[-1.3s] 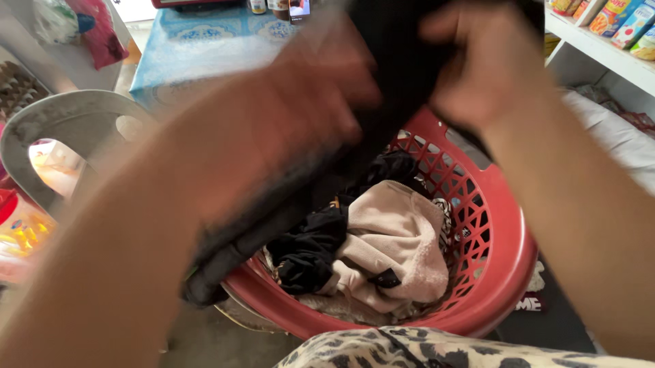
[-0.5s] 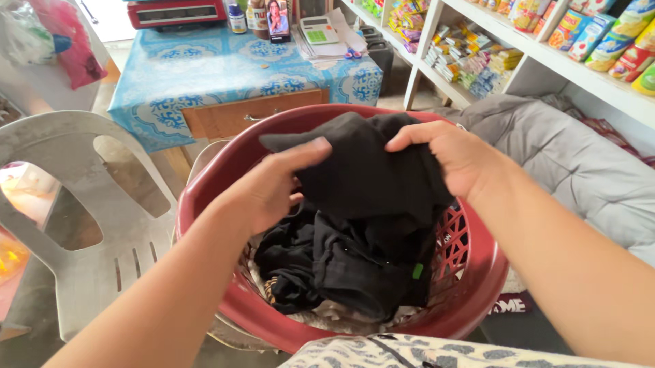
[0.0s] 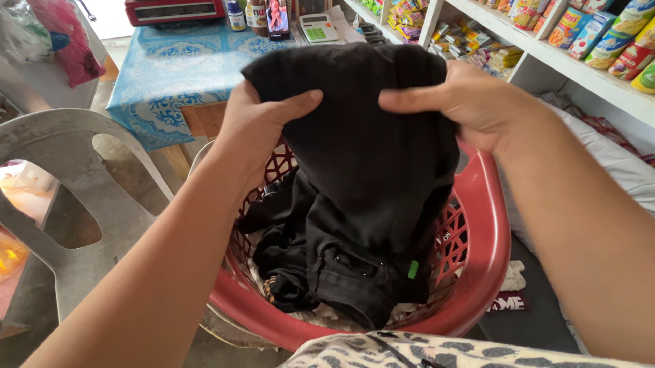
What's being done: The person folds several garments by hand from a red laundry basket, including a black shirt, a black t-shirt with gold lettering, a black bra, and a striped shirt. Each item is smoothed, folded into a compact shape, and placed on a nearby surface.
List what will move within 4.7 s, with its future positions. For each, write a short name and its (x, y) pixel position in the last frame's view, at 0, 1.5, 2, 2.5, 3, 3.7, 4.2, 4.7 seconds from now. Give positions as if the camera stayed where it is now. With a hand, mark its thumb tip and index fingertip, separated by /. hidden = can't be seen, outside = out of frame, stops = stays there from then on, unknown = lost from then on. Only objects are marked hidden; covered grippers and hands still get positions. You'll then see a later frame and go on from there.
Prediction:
black pants: (363, 179) (346, 257) (375, 271) (378, 267) (376, 277) (379, 273) (377, 248) (390, 273)
left hand: (320, 95)/(312, 72) (322, 205)/(327, 225) (367, 294)/(298, 238) (391, 325)/(310, 243) (393, 332)/(323, 269) (396, 336)/(329, 245) (393, 305)/(334, 233) (361, 351)/(353, 317)
right hand: (394, 91)/(383, 77) (339, 340)/(359, 330) (353, 205)/(372, 228) (369, 196)/(384, 195) (297, 225)/(291, 196) (336, 175)/(325, 198) (371, 143)/(358, 149) (383, 190)/(376, 201)

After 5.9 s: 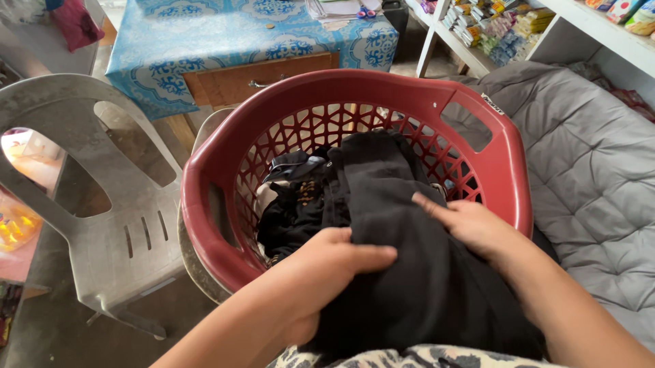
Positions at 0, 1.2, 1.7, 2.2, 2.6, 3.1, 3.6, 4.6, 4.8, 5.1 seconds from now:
black pants: (409, 266) (395, 268) (398, 247) (401, 223) (407, 259) (404, 173) (389, 172) (387, 198) (388, 197) (408, 195)
left hand: (389, 253)/(398, 255) (347, 330)/(373, 292) (357, 201)/(372, 186) (351, 244)/(326, 150) (329, 302)/(368, 245) (359, 183)/(363, 182) (349, 169)/(336, 159) (347, 198)/(327, 188) (349, 195)/(332, 185) (365, 191)/(348, 190)
right hand: (416, 208)/(425, 227) (358, 256)/(335, 221) (470, 250)/(419, 268) (449, 298)/(434, 238) (465, 282)/(433, 274) (461, 123)/(422, 140) (417, 173)/(420, 165) (424, 208)/(454, 203) (403, 239)/(423, 271) (425, 193)/(385, 228)

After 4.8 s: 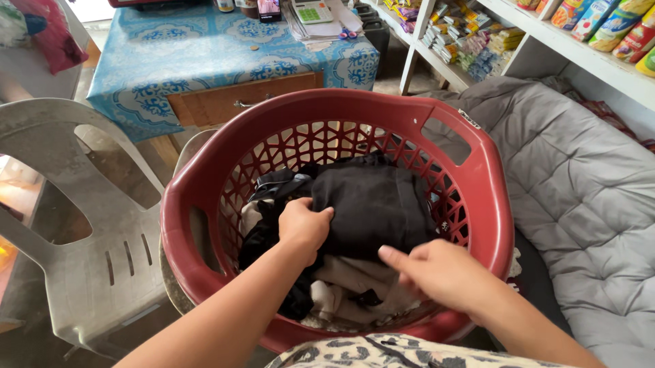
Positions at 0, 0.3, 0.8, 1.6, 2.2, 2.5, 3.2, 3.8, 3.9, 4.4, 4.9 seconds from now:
black pants: (370, 210) (389, 207) (410, 186) (353, 235) (437, 214) (503, 231) (472, 231) (478, 167) (460, 186) (436, 227) hidden
left hand: (332, 210)/(315, 200) (347, 205)/(331, 205) (345, 233)/(348, 223) (306, 216)/(306, 227) (362, 243)/(381, 238) (453, 278)/(468, 238) (434, 280)/(421, 236) (411, 268)/(395, 223) (409, 267)/(400, 218) (374, 229)/(394, 200) (339, 249)/(333, 239)
right hand: (386, 252)/(407, 282) (402, 207)/(368, 241) (432, 182)/(422, 175) (403, 228)/(398, 221) (568, 229)/(476, 199) (564, 242)/(528, 222) (505, 276)/(493, 263) (490, 203)/(483, 201) (478, 230)/(475, 225) (462, 225)/(459, 214) (388, 206)/(381, 199)

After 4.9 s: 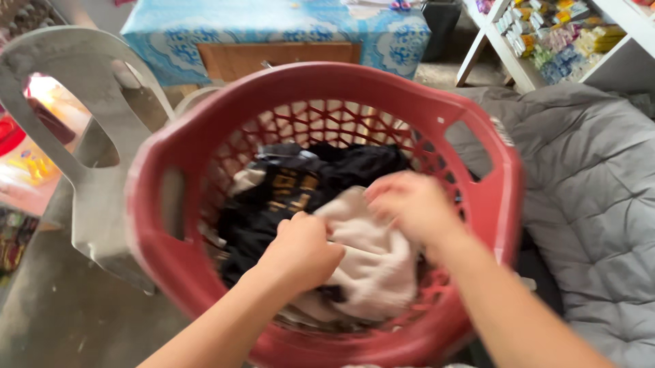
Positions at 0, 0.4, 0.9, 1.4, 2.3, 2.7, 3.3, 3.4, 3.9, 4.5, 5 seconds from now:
black t-shirt with gold lettering: (271, 213) (326, 214) (377, 187) (293, 132) (342, 232) (343, 231) (313, 250) (308, 238) (291, 267) (301, 287) (291, 295)
left hand: (333, 246)/(327, 236) (333, 245)/(319, 231) (307, 162)/(323, 173) (185, 61)/(232, 45) (299, 186)/(328, 198) (325, 210)/(339, 208) (278, 185)/(313, 199) (253, 168)/(298, 185) (291, 254)/(287, 241) (292, 272)/(299, 265) (282, 286)/(282, 278)
right hand: (382, 203)/(374, 195) (339, 249)/(339, 240) (433, 121)/(430, 117) (319, 246)/(310, 206) (342, 278)/(335, 230) (370, 182)/(354, 193) (365, 245)/(358, 213) (363, 279)/(339, 235) (305, 297)/(314, 297) (301, 324)/(308, 323) (323, 299)/(323, 300)

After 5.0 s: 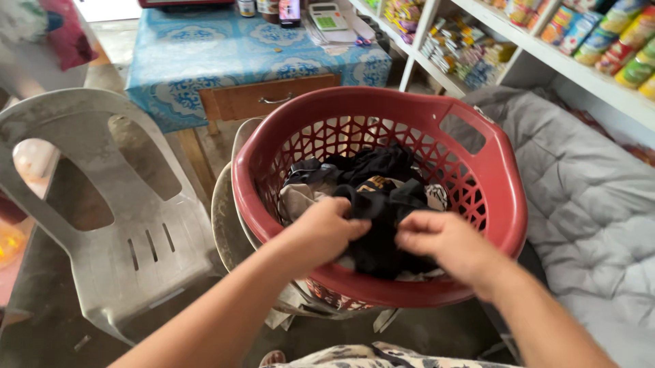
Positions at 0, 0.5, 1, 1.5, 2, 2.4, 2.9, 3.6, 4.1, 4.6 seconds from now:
black t-shirt with gold lettering: (381, 227) (374, 207) (363, 192) (358, 208) (367, 200) (383, 181) (374, 155) (433, 139) (359, 207) (369, 184)
left hand: (368, 224)/(360, 224) (366, 152)/(381, 166) (358, 138)/(371, 156) (349, 162)/(356, 177) (344, 152)/(366, 166) (352, 133)/(372, 138) (349, 98)/(390, 124) (322, 209)/(304, 188) (346, 206)/(329, 214) (325, 128)/(333, 144)
right hand: (399, 238)/(395, 242) (384, 221)/(379, 205) (378, 217)/(400, 195) (376, 237)/(378, 217) (365, 243)/(368, 201) (400, 177)/(400, 150) (397, 141)/(379, 150) (576, 13)/(556, 8) (398, 201)/(379, 195) (413, 170)/(409, 169)

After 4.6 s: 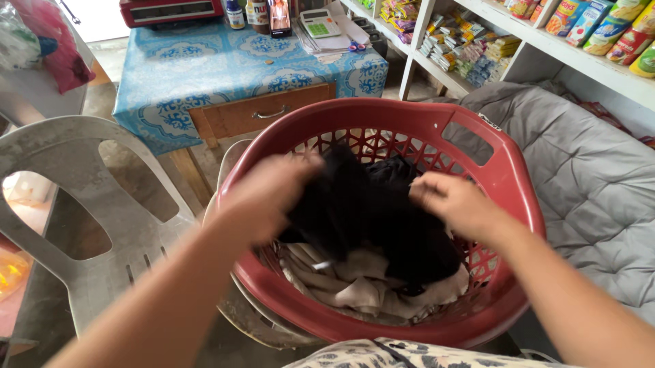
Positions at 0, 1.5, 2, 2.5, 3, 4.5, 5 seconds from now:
black t-shirt with gold lettering: (363, 220) (343, 198) (354, 190) (361, 225) (378, 153) (377, 193) (370, 213)
left hand: (312, 163)/(322, 178) (241, 141)/(251, 131) (215, 107)/(230, 119) (264, 148)/(262, 149) (212, 125)/(209, 113) (279, 123)/(293, 125) (365, 149)/(365, 137)
right hand: (411, 199)/(407, 197) (506, 200)/(504, 204) (583, 173)/(570, 175) (495, 198)/(492, 198) (599, 145)/(575, 140) (533, 142)/(499, 152) (439, 157)/(434, 134)

